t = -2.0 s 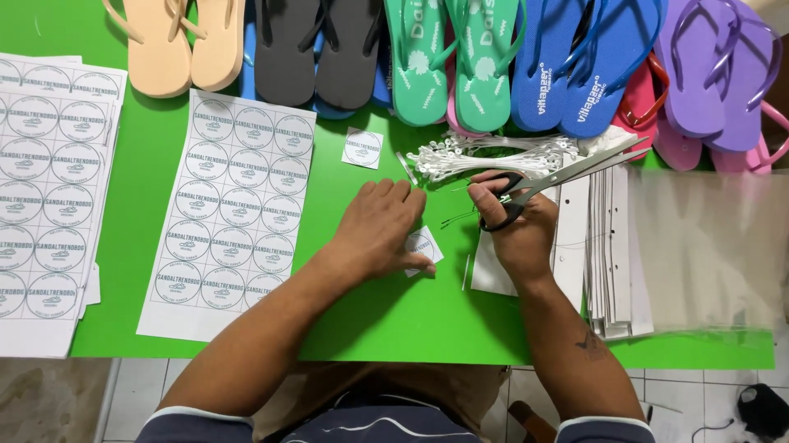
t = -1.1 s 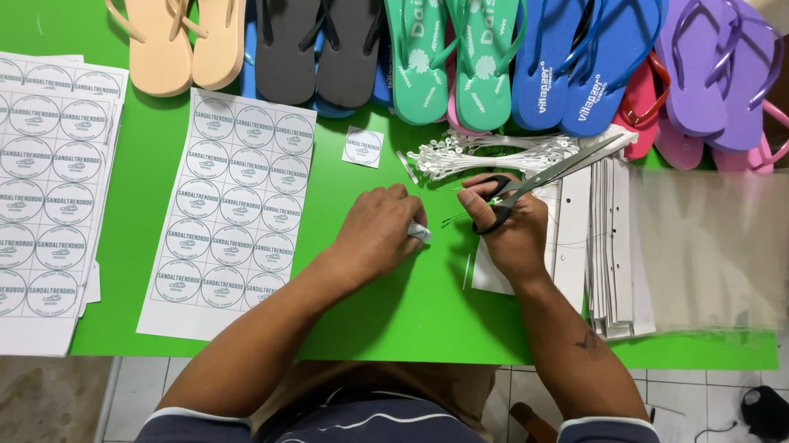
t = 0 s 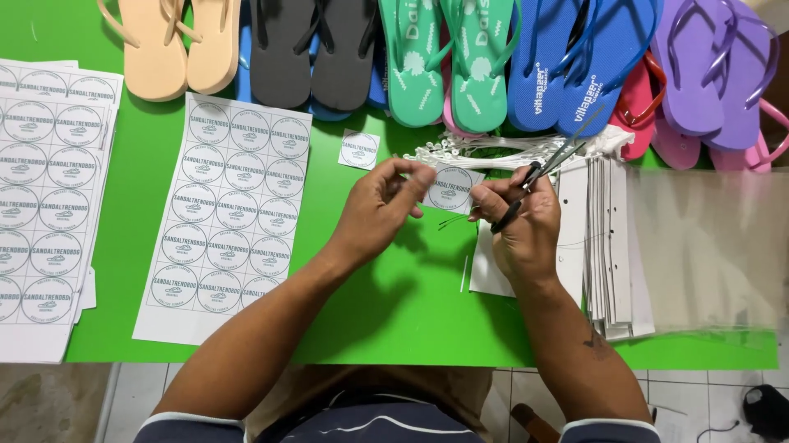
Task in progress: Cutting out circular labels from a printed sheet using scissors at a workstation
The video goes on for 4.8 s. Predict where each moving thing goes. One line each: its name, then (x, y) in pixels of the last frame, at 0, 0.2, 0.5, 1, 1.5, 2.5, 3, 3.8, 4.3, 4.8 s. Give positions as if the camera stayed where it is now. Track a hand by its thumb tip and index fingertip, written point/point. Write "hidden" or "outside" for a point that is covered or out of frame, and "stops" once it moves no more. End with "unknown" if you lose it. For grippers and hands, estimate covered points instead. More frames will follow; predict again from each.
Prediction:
black-handled scissors: (538, 172) (535, 175) (517, 184) (505, 185) (503, 184) (442, 211) stops
square paper label with round logo: (452, 188) (450, 191) (446, 183) (439, 181) (438, 182) (410, 153) stops
left hand: (433, 174)/(431, 170) (439, 206)/(429, 206) (439, 185)/(429, 185) (437, 197)/(428, 198) (440, 196)/(432, 198) (415, 163)/(406, 169) stops
right hand: (480, 186)/(512, 181) (476, 188)/(509, 181) (465, 196)/(497, 186) (455, 205)/(486, 191) (454, 202)/(487, 189) (430, 247)/(422, 262) (424, 249)/(421, 268) (420, 248)/(422, 273) stops

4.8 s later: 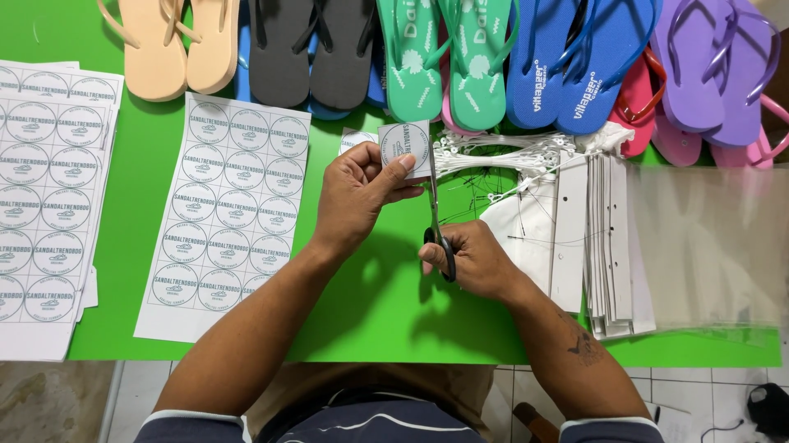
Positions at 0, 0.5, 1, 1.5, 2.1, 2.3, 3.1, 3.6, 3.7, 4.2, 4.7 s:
square paper label with round logo: (404, 150) (396, 157) (392, 159) (392, 159) (394, 160) (393, 160) (393, 163) (392, 164) (392, 166) stops

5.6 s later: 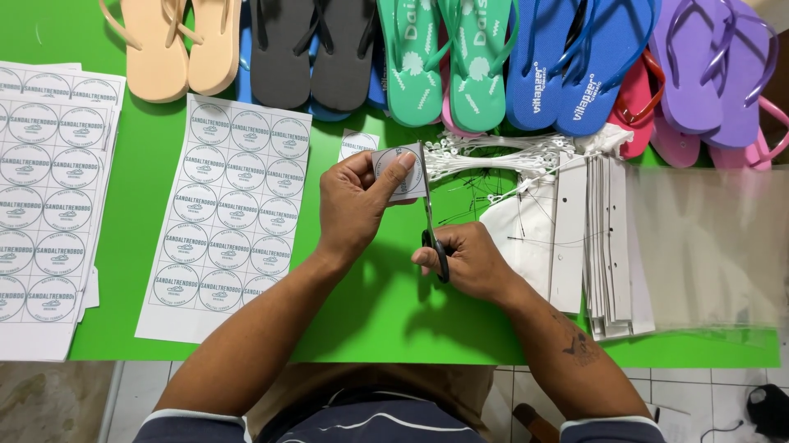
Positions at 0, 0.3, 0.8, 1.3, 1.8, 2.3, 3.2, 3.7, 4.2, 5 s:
black-handled scissors: (428, 206) (439, 200) (513, 192) (493, 181) (498, 198) (437, 212) (431, 216) stops
square paper label with round logo: (399, 172) (399, 173) (413, 190) (430, 191) (416, 170) (398, 154) stops
left hand: (410, 158)/(405, 166) (412, 159)/(407, 168) (426, 178)/(420, 183) (440, 199)/(431, 185) (429, 175)/(419, 178) (404, 161)/(399, 164) (409, 155)/(402, 161) stops
right hand: (409, 250)/(424, 274) (416, 242)/(426, 269) (454, 203)/(457, 195) (449, 202)/(481, 191) (449, 218)/(445, 205) (418, 247)/(415, 263) (413, 254)/(424, 277) stops

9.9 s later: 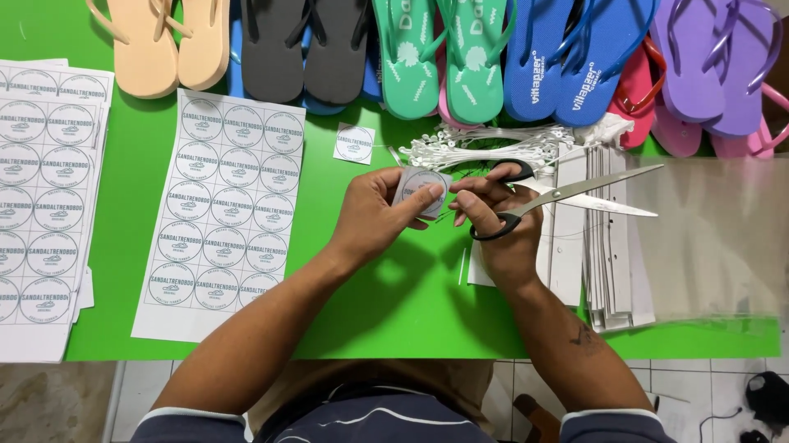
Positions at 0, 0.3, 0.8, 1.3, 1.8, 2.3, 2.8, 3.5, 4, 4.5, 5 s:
black-handled scissors: (551, 196) (540, 192) (527, 188) (445, 199) (487, 186) (522, 186) (523, 189) (431, 211) stops
square paper label with round logo: (423, 193) (424, 193) (418, 167) (397, 150) (411, 165) (422, 192) (429, 176) (397, 150) (396, 149) (401, 155) (402, 157)
left hand: (440, 188)/(432, 190) (443, 196)/(433, 197) (427, 172)/(419, 177) (404, 153)/(397, 162) (420, 164)/(405, 165) (433, 185)/(428, 173) (434, 180)/(425, 181) (401, 154)/(390, 164) (399, 153)/(391, 164) (403, 158)/(393, 170) (404, 159)/(394, 172)
right hand: (464, 193)/(489, 178) (458, 191)/(489, 179) (450, 196)/(471, 181) (428, 227)/(416, 245) (443, 213)/(444, 195) (442, 202)/(475, 184) (445, 198)/(469, 183) (412, 245)/(412, 257) (408, 247)/(414, 259) (413, 247)/(421, 263) (412, 244)/(423, 263)

